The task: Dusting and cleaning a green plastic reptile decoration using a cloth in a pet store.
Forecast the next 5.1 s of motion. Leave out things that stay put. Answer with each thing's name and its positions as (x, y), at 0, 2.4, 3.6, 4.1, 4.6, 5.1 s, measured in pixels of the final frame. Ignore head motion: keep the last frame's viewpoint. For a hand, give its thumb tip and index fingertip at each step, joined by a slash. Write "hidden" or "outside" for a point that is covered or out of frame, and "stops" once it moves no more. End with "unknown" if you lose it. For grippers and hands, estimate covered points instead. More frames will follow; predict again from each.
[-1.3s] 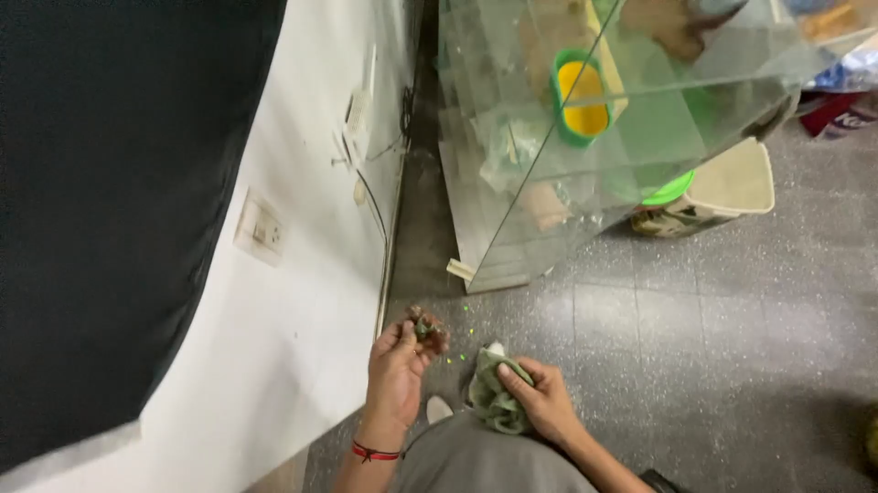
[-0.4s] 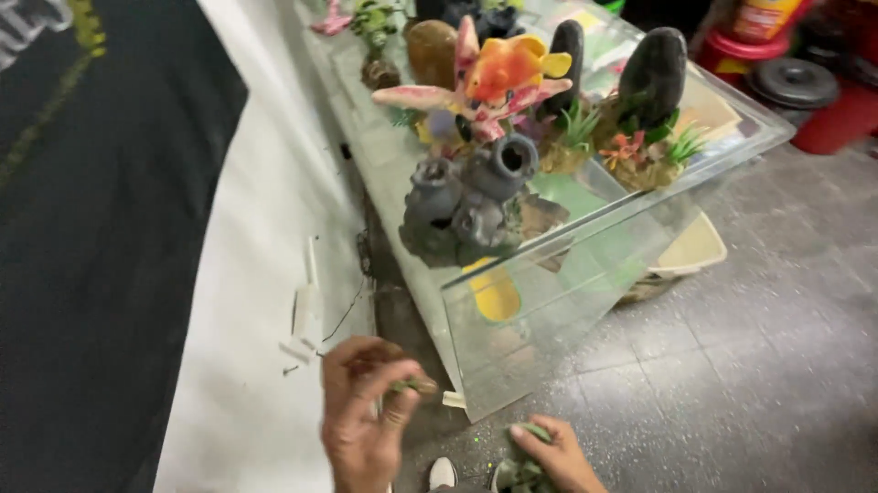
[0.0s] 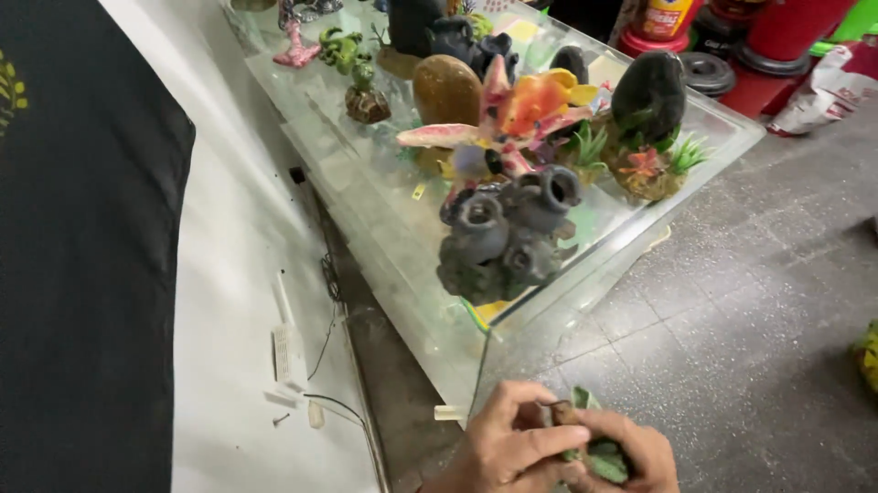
green cleaning cloth: (598, 449) (749, 376) (515, 446) (490, 441) (501, 442) (518, 441)
green plastic frog decoration: hidden (383, 193) (383, 193) (360, 209) (382, 231) (399, 316)
left hand: (582, 464)/(582, 429) (416, 294)/(418, 285) (462, 240)/(433, 226) (442, 239)/(398, 226) (425, 263)/(380, 259) (408, 353)/(371, 341)
right hand: (566, 467)/(572, 420) (826, 295)/(801, 302) (516, 440)/(514, 443) (497, 433)/(499, 448) (504, 432)/(501, 447) (523, 424)/(519, 440)

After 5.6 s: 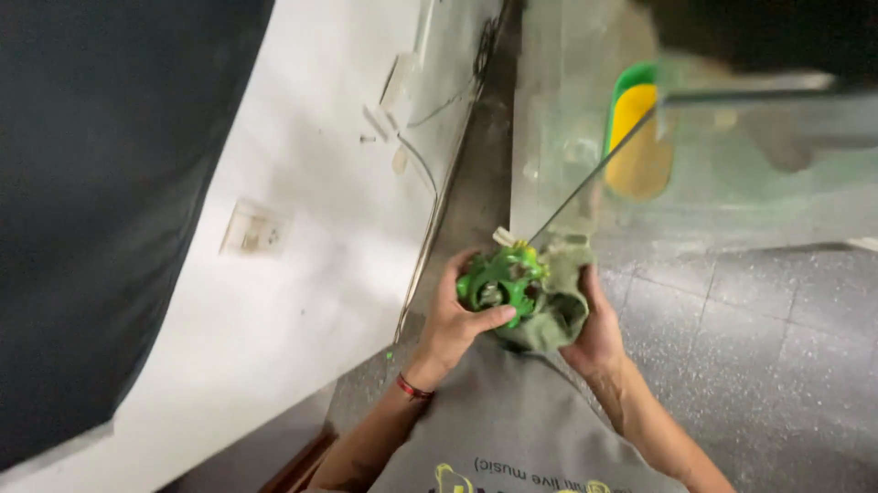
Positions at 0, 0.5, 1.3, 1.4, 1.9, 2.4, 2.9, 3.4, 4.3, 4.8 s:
green cleaning cloth: (556, 299) (517, 328) (475, 388) (479, 396) (574, 408) (627, 449) outside (588, 427) (604, 432) (600, 406)
green plastic frog decoration: (499, 281) (410, 340) (325, 453) (331, 485) outside outside outside outside outside outside
left hand: (516, 314)/(479, 253) (451, 310)/(447, 289) (432, 360)/(429, 331) (431, 359)/(427, 325) (500, 368)/(512, 358) (536, 393)/(545, 387) (563, 445)/(573, 426) (540, 442)/(552, 426) (520, 414)/(552, 407) (568, 448)/(535, 385)
right hand: (581, 263)/(526, 270) (520, 320)/(501, 317) (477, 399)/(466, 369) (484, 408)/(474, 378) (582, 431)/(563, 407) (611, 485)/(581, 460) outside outside/(587, 418) outside/(582, 425) (572, 417)/(589, 394)

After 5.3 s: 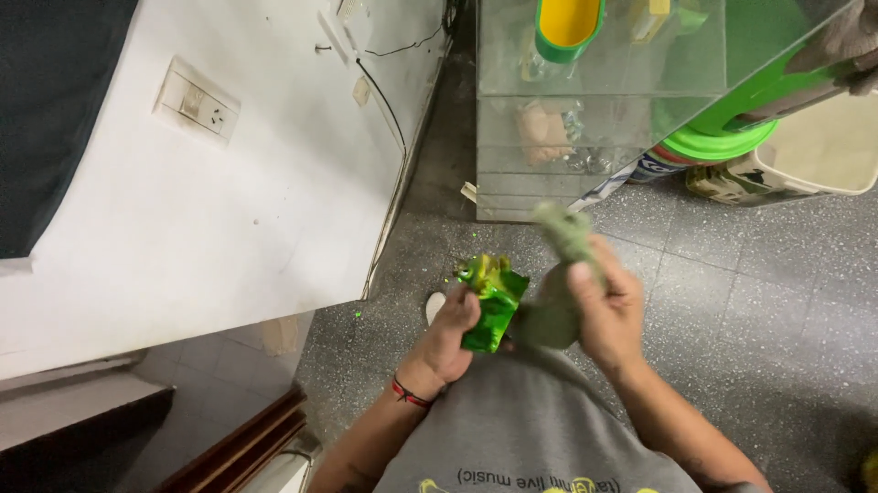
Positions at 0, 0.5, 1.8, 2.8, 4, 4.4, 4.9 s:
green cleaning cloth: (560, 281) (519, 307) (519, 337) (511, 294) (562, 310) (529, 313) (576, 286)
green plastic frog decoration: (488, 300) (478, 312) (505, 382) (480, 307) (487, 298) (487, 303) (480, 302)
left hand: (485, 292)/(512, 284) (511, 352)/(501, 323) (517, 405)/(527, 371) (496, 326)/(487, 286) (493, 312)/(486, 272) (503, 330)/(492, 278) (498, 339)/(493, 302)
right hand: (572, 266)/(560, 243) (525, 341)/(513, 315) (541, 379)/(527, 364) (513, 330)/(515, 280) (572, 335)/(572, 308) (545, 348)/(533, 314) (585, 302)/(580, 270)

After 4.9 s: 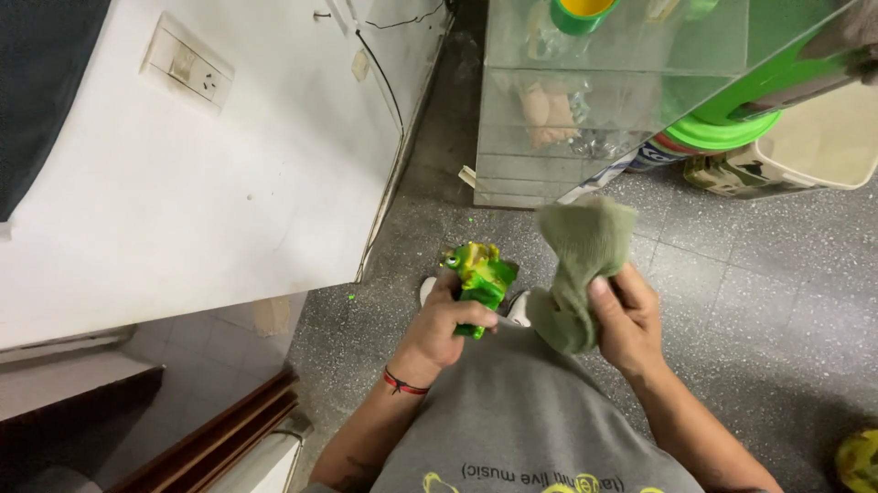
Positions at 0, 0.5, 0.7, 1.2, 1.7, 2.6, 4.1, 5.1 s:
green cleaning cloth: (579, 267) (494, 263) (483, 285) (535, 327) (524, 347) (533, 348) (543, 319) (540, 320)
green plastic frog decoration: (480, 282) (485, 320) (466, 278) (469, 286) (483, 299) (505, 300) (510, 269) (501, 265)
small yellow price sticker: hidden hidden hidden (483, 292) (508, 314) hidden (531, 290) hidden
left hand: (497, 320)/(493, 283) (512, 310)/(516, 281) (454, 282)/(483, 260) (452, 305)/(487, 244) (488, 331)/(514, 269) (517, 335)/(537, 284) (525, 308)/(544, 250) (502, 294)/(525, 240)
right hand: (587, 284)/(584, 251) (522, 305)/(514, 273) (520, 311)/(503, 286) (539, 314)/(566, 317) (517, 314)/(520, 298) (532, 314)/(533, 312) (535, 301)/(552, 290) (558, 290)/(564, 308)

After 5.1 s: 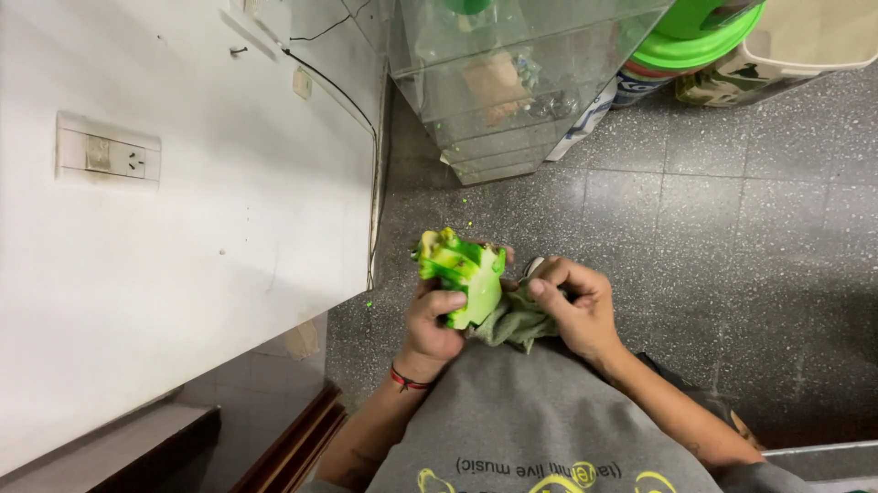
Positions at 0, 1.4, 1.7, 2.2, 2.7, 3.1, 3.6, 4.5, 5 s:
green cleaning cloth: (519, 319) (513, 317) (514, 305) (565, 272) (522, 292) (462, 244) (536, 212) (585, 238) (481, 276)
green plastic frog decoration: (461, 277) (444, 293) (453, 294) (467, 284) (455, 288) (523, 324) (500, 274) (456, 278) (430, 271)
left hand: (467, 308)/(481, 244) (464, 309)/(458, 251) (461, 320)/(467, 266) (498, 321)/(484, 262) (481, 320)/(473, 267) (530, 338)/(541, 314) (536, 334)/(461, 227) (453, 255)/(445, 248) (431, 246)/(420, 242)
right hand: (530, 285)/(540, 301) (509, 290)/(516, 288) (505, 304)/(502, 288) (612, 243)/(581, 260) (522, 321)/(523, 304) (530, 250)/(486, 248) (545, 255)/(547, 243) (615, 241)/(595, 244) (494, 313)/(500, 308)

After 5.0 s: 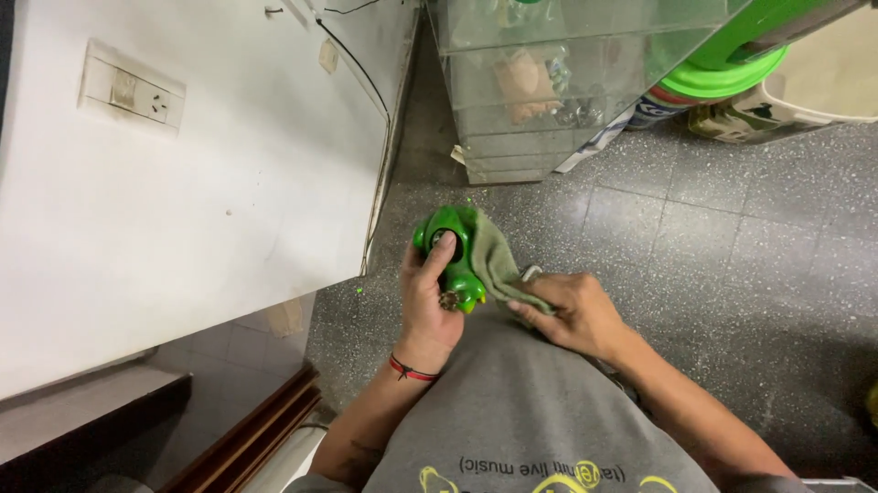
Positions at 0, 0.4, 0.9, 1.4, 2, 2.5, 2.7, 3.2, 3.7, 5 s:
green cleaning cloth: (499, 267) (532, 260) (542, 276) (491, 268) (543, 256) (523, 273) (519, 293) (534, 287) (543, 256) (563, 293)
green plastic frog decoration: (451, 255) (467, 260) (461, 265) (446, 266) (486, 274) (474, 267) (473, 263) (481, 270) (504, 287) (504, 294)
left hand: (457, 229)/(444, 225) (471, 234)/(455, 228) (490, 262)/(446, 242) (479, 279)/(436, 248) (511, 282)/(470, 246) (502, 272)/(458, 244) (498, 268)/(456, 242) (501, 279)/(467, 252) (522, 302)/(495, 262) (531, 310)/(503, 261)
right hand: (508, 305)/(513, 301) (534, 282)/(530, 282) (553, 275)/(548, 278) (502, 329)/(491, 299) (542, 256)/(561, 212) (515, 252)/(508, 234) (510, 274)/(502, 259) (513, 263)/(520, 235) (517, 224)/(524, 222) (564, 281)/(567, 273)

